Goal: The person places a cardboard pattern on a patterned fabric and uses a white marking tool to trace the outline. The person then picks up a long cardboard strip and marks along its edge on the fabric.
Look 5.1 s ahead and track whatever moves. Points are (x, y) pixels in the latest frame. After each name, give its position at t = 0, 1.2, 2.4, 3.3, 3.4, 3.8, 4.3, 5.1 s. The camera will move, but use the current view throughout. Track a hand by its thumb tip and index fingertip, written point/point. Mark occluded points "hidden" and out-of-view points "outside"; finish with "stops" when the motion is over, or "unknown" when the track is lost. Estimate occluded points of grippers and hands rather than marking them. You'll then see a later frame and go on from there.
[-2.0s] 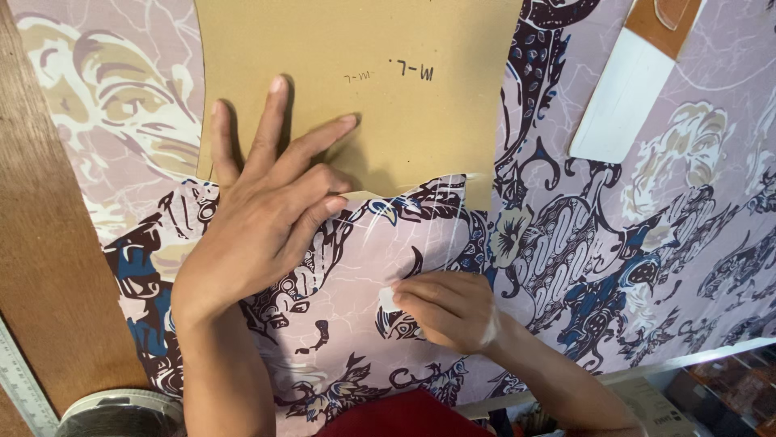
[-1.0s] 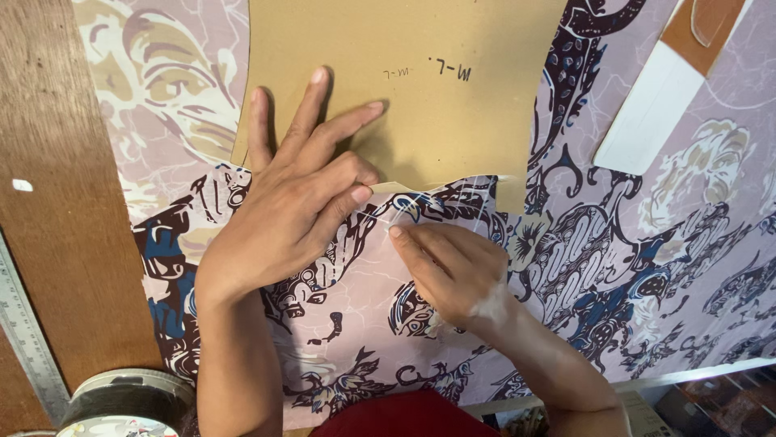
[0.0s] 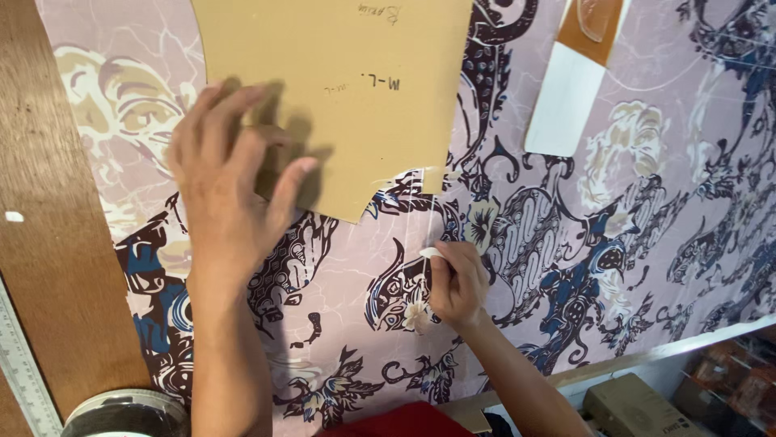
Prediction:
tan cardboard pattern marked M-L: (333, 97) outside (469, 315) (523, 313) (532, 326) (585, 251) outside outside
white tailor's chalk: (429, 252) (368, 261) hidden hidden hidden hidden outside hidden
left hand: (315, 162)/(278, 140) (21, 124)/outside outside (563, 376)/(567, 352) (571, 364)/(574, 340) (565, 339)/(561, 314) (536, 384)/(529, 366) (550, 391)/(546, 377)
right hand: (437, 253)/(442, 245) (376, 268)/(372, 253) outside outside/(569, 428) outside/(580, 427) (690, 403)/(678, 393) outside (606, 321)/(600, 318)

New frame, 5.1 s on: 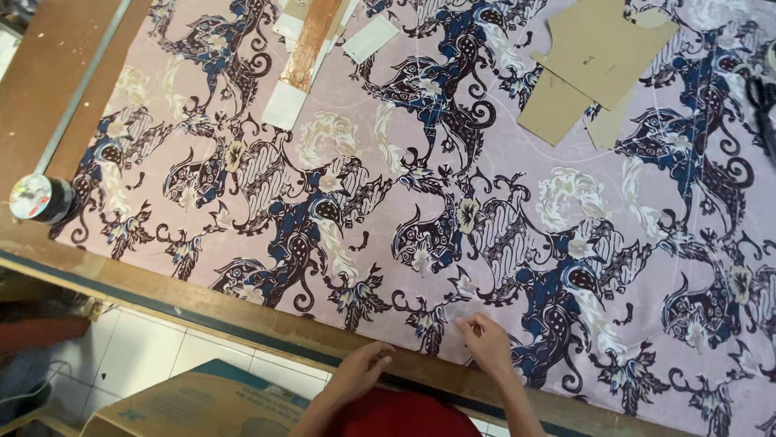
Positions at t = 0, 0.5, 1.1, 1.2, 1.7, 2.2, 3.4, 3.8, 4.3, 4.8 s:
orange collar template with flared pointed ends: (301, 63) (301, 63) (254, 30) (255, 31) (175, 15) (251, 213) (373, 321) (361, 327) (300, 303) (235, 326)
left hand: (388, 361)/(391, 352) (260, 198)/(256, 191) (278, 78)/(258, 67) (274, 74)/(259, 65) (202, 92)/(193, 94) (282, 308)/(298, 295) (290, 350)/(300, 345) (258, 298)/(281, 300) (260, 266)/(270, 262) (237, 240)/(254, 254)
right hand: (460, 323)/(467, 332) (326, 326)/(333, 330) (335, 287)/(342, 293) (333, 285)/(341, 290) (321, 282)/(327, 286) (346, 267)/(329, 267) (489, 268)/(486, 263) (468, 324)/(460, 321) (448, 344)/(447, 344) (388, 342)/(384, 346)

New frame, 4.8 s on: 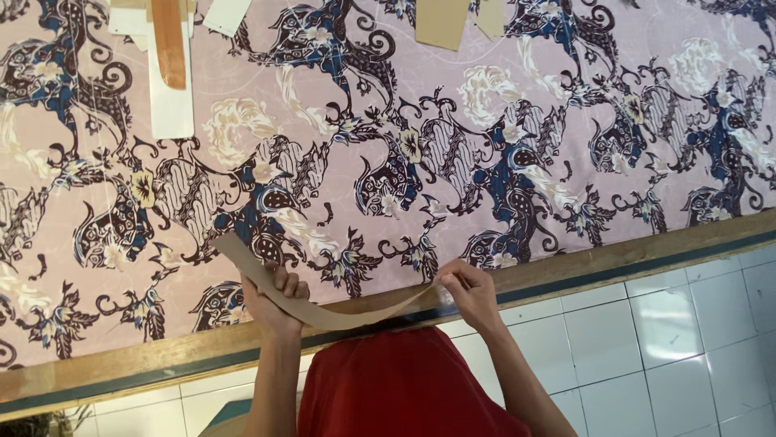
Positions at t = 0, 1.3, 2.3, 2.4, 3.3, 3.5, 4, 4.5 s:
white tailor's chalk: hidden hidden (522, 241) (526, 242) (502, 240) (488, 237) (453, 241) (474, 226)
orange collar template with flared pointed ends: (339, 320) (385, 259) (543, 151) (544, 153) (504, 143) (483, 141) (432, 151) (380, 113)
left hand: (246, 266)/(272, 271) (383, 263)/(383, 228) (419, 297)/(418, 290) (416, 296)/(414, 290) (420, 305)/(423, 296) (424, 298)/(428, 291) (435, 237)/(445, 230) (322, 215)/(324, 207)
right hand: (442, 273)/(438, 279) (397, 286)/(399, 287) (548, 217)/(544, 224) (550, 218)/(546, 226) (526, 213)/(523, 222) (509, 209)/(506, 217) (463, 213)/(461, 220) (475, 203)/(475, 205)

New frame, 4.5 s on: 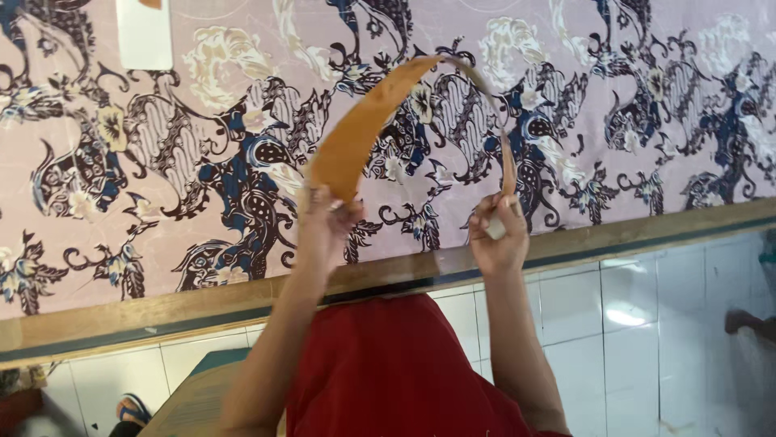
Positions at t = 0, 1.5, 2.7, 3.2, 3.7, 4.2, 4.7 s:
white tailor's chalk: (495, 227) hidden (524, 198) hidden hidden hidden hidden
orange collar template with flared pointed ends: (412, 75) (387, 212) (376, 235) (381, 233) (396, 221) (400, 221) (390, 222)
left hand: (325, 187)/(327, 177) (303, 223)/(292, 223) (278, 258)/(270, 261) (284, 255)/(274, 257) (295, 226)/(285, 226) (295, 222)/(284, 221) (298, 225)/(298, 213)
right hand: (500, 201)/(500, 203) (496, 194)/(503, 196) (494, 197)/(510, 189) (495, 200)/(505, 181) (487, 203)/(493, 183) stops

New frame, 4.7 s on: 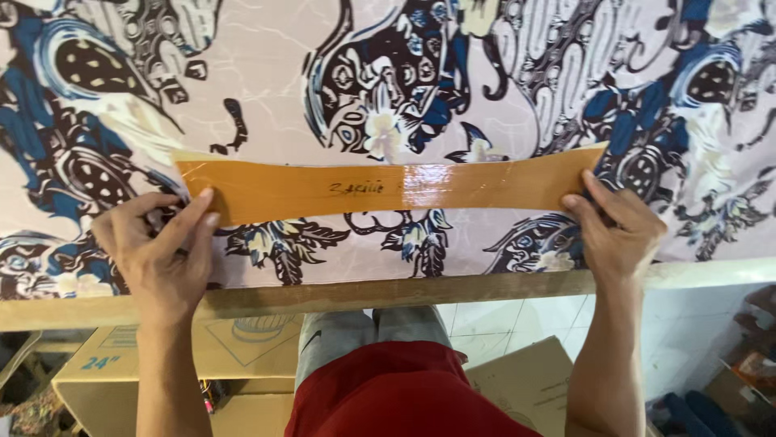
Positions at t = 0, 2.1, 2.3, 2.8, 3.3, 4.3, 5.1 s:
orange collar template with flared pointed ends: (390, 187) (406, 231) stops
narrow orange template strip with rounded ends: hidden hidden (431, 169) (393, 276) (397, 270) (402, 263) (422, 262)
left hand: (212, 217)/(205, 200) outside (175, 324)/(204, 315) (204, 308)/(204, 306) (227, 301)/(205, 301) (224, 291)/(207, 291) (213, 293)/(198, 289)
right hand: (569, 200)/(592, 176) (705, 120)/(700, 110) (642, 239)/(659, 173) (581, 286)/(587, 278) (589, 273)/(605, 274) (598, 261)/(612, 261) (592, 259)/(605, 268)

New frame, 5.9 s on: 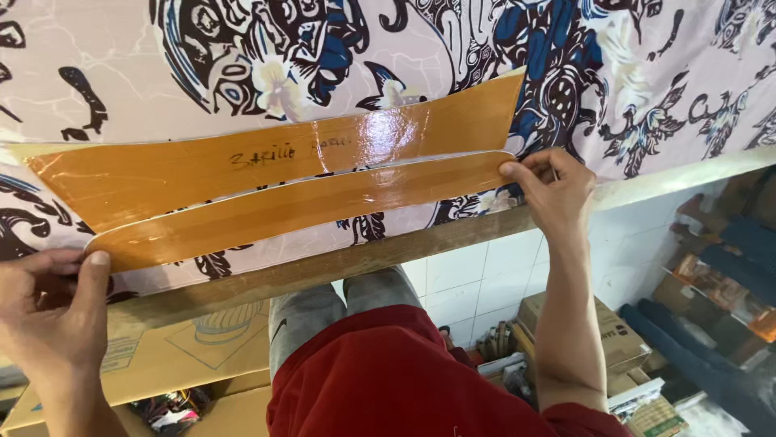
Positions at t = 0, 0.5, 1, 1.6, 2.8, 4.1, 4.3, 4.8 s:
white tailor's chalk: hidden (548, 188) (425, 197) (306, 151) (59, 163) (527, 73) (545, 86) (516, 81)
narrow orange template strip with rounded ends: (309, 203) (313, 216) (300, 222) stops
left hand: (99, 262)/(78, 269) (122, 277)/(103, 267) (325, 225)/(310, 182) (330, 236)/(308, 178) (333, 236)/(327, 187) (427, 201)/(435, 160) (425, 182)/(443, 151) (440, 167)/(463, 141)
right hand: (509, 166)/(522, 170) (501, 171)/(529, 164) (422, 197)/(423, 184) (322, 151)/(315, 141) (79, 161)/(64, 150) (566, 56)/(551, 71) (542, 82)/(546, 78) (502, 84)/(524, 62)

